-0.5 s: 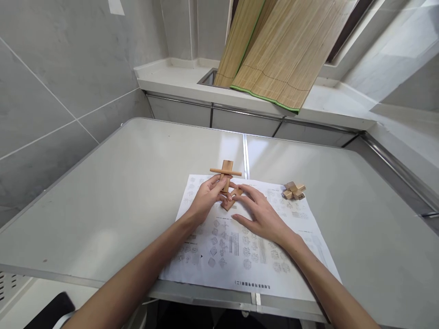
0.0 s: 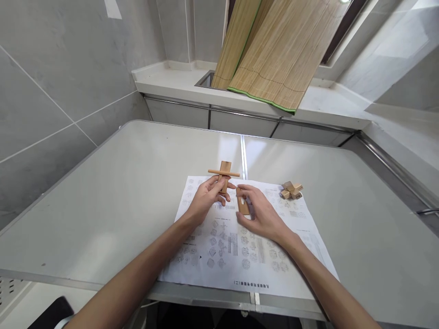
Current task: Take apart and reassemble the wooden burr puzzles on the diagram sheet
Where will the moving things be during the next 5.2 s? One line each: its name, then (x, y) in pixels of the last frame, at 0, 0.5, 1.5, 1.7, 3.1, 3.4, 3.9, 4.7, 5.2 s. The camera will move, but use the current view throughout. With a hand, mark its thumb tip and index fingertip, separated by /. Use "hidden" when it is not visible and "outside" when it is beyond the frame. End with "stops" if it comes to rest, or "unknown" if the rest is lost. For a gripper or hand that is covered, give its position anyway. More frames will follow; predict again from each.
dark wooden cross puzzle: (224, 174) (224, 174) (232, 179) (236, 183) (245, 195) (245, 195) (247, 193) (271, 177) (271, 176)
dark slotted wooden slat: (242, 203) (246, 192) (256, 178) (252, 183) hidden hidden hidden hidden hidden
left hand: (228, 178)/(232, 181) (227, 178)/(231, 181) (233, 186)/(239, 186) (237, 190)/(242, 197) (248, 208)/(249, 220) (248, 207)/(249, 221) (238, 188)/(235, 212) (238, 184)/(235, 201) (240, 188)/(235, 200)
right hand: (240, 213)/(237, 198) (248, 197)/(250, 194) (261, 186)/(258, 180) (258, 190)/(254, 184) (249, 196)/(246, 193) (249, 200)/(247, 198) (248, 202)/(243, 211) (269, 182)/(270, 176) (270, 179)/(269, 177)

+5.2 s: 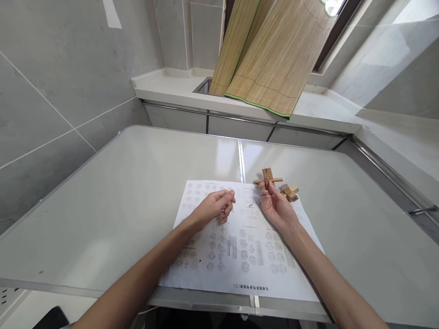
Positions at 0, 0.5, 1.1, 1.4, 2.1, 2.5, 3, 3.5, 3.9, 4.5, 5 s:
light wooden burr puzzle: (289, 193) (289, 193) (289, 193) (289, 193) (289, 193) (289, 193) (289, 193) (291, 190) (288, 190) (260, 200) (251, 206)
left hand: (238, 191)/(234, 204) (207, 180)/(203, 191) (183, 206)/(177, 217) (182, 207)/(174, 219) (184, 206)/(176, 215) (184, 196)/(177, 204) (182, 181)/(177, 189) (183, 175)/(178, 183) (184, 176)/(179, 184) (239, 205)/(239, 192) (258, 219)/(265, 210)
right hand: (268, 182)/(266, 181) (251, 193)/(246, 198) (249, 201)/(244, 203) (252, 201)/(246, 204) (271, 184)/(272, 202) (278, 182)/(277, 201) (300, 179)/(290, 200) (301, 182)/(292, 198) (295, 183)/(292, 198) (258, 206)/(262, 233) (254, 213)/(263, 242)

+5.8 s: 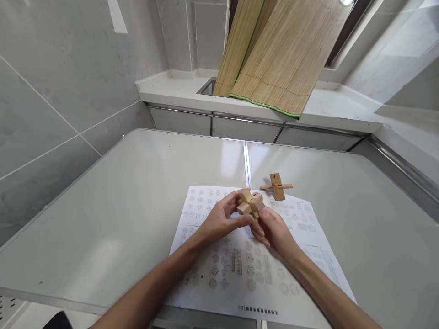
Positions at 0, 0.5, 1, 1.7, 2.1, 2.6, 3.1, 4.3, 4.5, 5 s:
light wooden burr puzzle: (250, 204) (237, 201) (244, 205) (248, 212) (250, 210) (247, 206) (248, 204) (251, 200) stops
light notched wooden block: hidden hidden hidden hidden hidden hidden hidden (218, 194) (210, 194) (207, 191)
left hand: (256, 220)/(253, 191) (254, 211)/(242, 188) (261, 222)/(249, 191) (265, 234)/(258, 200) (265, 233)/(257, 199) (261, 221)/(248, 191) (259, 218)/(247, 189) (221, 200)/(219, 177) (213, 197)/(212, 176) (210, 195)/(210, 176)
right hand: (258, 206)/(255, 223) (259, 199)/(250, 198) (256, 199)/(249, 207) (258, 197)/(257, 216) (261, 195)/(267, 225) (259, 199)/(261, 217) (261, 196)/(261, 211) (269, 194)/(265, 206) stops

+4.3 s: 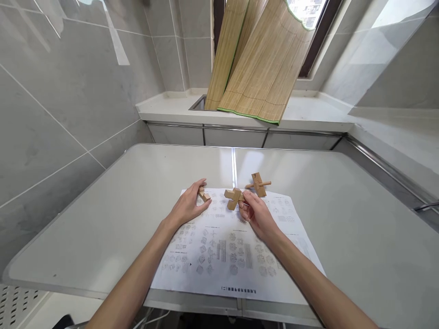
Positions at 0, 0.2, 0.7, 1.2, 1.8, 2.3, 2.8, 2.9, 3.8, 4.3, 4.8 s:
light notched wooden block: (204, 194) (197, 194) (195, 192) (191, 193) (189, 188) stops
light notched wooden block: hidden hidden hidden hidden hidden hidden (213, 201) (215, 205) (205, 203) (197, 194) (191, 192)
light notched wooden block: hidden hidden hidden hidden hidden hidden (225, 195) (224, 198) (210, 201) (201, 192) (195, 190)
left hand: (209, 201)/(207, 180) (202, 198)/(201, 180) (200, 197)/(200, 180) (197, 198)/(201, 182) (227, 212)/(223, 215) (224, 210)/(219, 213) (217, 212)/(209, 217) (222, 218)/(213, 218) (216, 212)/(218, 197) (207, 201)/(206, 189) (200, 197)/(200, 185)
right hand: (243, 190)/(244, 202) (243, 190)/(244, 202) (243, 190)/(244, 201) (240, 191)/(243, 205) (235, 195)/(236, 207) (231, 203)/(233, 200) (233, 205)/(236, 205) (232, 207)/(235, 207) (227, 213)/(223, 216) stops

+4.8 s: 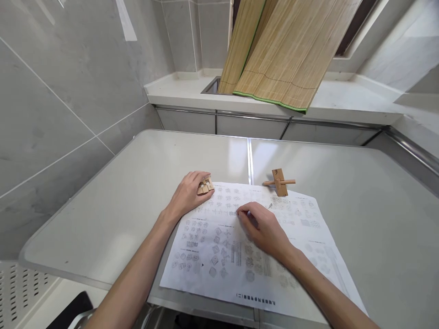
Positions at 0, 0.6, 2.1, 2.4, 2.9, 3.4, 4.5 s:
dark wooden cross puzzle: (280, 182) (280, 182) (275, 179) (269, 179) (247, 197) (237, 208) (238, 210)
light notched wooden block: (204, 186) (200, 188) hidden (193, 187) stops
light notched wooden block: (209, 185) (205, 186) hidden (198, 185) stops
left hand: (212, 190)/(213, 177) (208, 190)/(209, 179) (223, 198)/(223, 178) (229, 204)/(231, 186) (244, 220)/(235, 184) (247, 232)/(242, 191) (249, 239)/(244, 194)
right hand: (242, 213)/(238, 218) (243, 212)/(239, 217) (268, 188)/(275, 175) (268, 187)/(267, 184) (260, 197)/(254, 198) (248, 204)/(244, 204) (247, 204)/(245, 207)

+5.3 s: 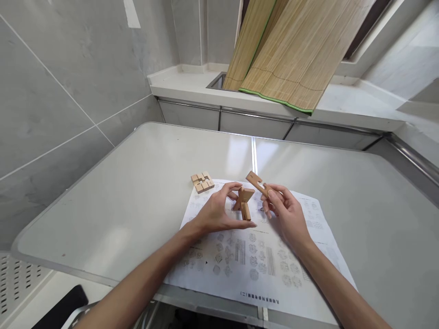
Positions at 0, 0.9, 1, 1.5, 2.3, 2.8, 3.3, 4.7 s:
dark wooden cross puzzle: (243, 202) (233, 190) (235, 191) (241, 197) (250, 204) (250, 209) (252, 209) (256, 204)
dark slotted wooden slat: (257, 184) (254, 200) stops
left hand: (254, 231)/(243, 186) (221, 175)/(247, 194) (225, 177)/(248, 194) (239, 191)/(247, 187) (255, 220)/(250, 192) (253, 230)/(253, 192) (252, 234)/(254, 191) (251, 206)/(253, 219)
right hand: (270, 190)/(265, 189) (255, 202)/(255, 202) (255, 201)/(255, 201) (257, 204)/(261, 187) (247, 210)/(247, 194) (248, 212)/(245, 198) (252, 210)/(246, 196) (254, 208)/(251, 198)

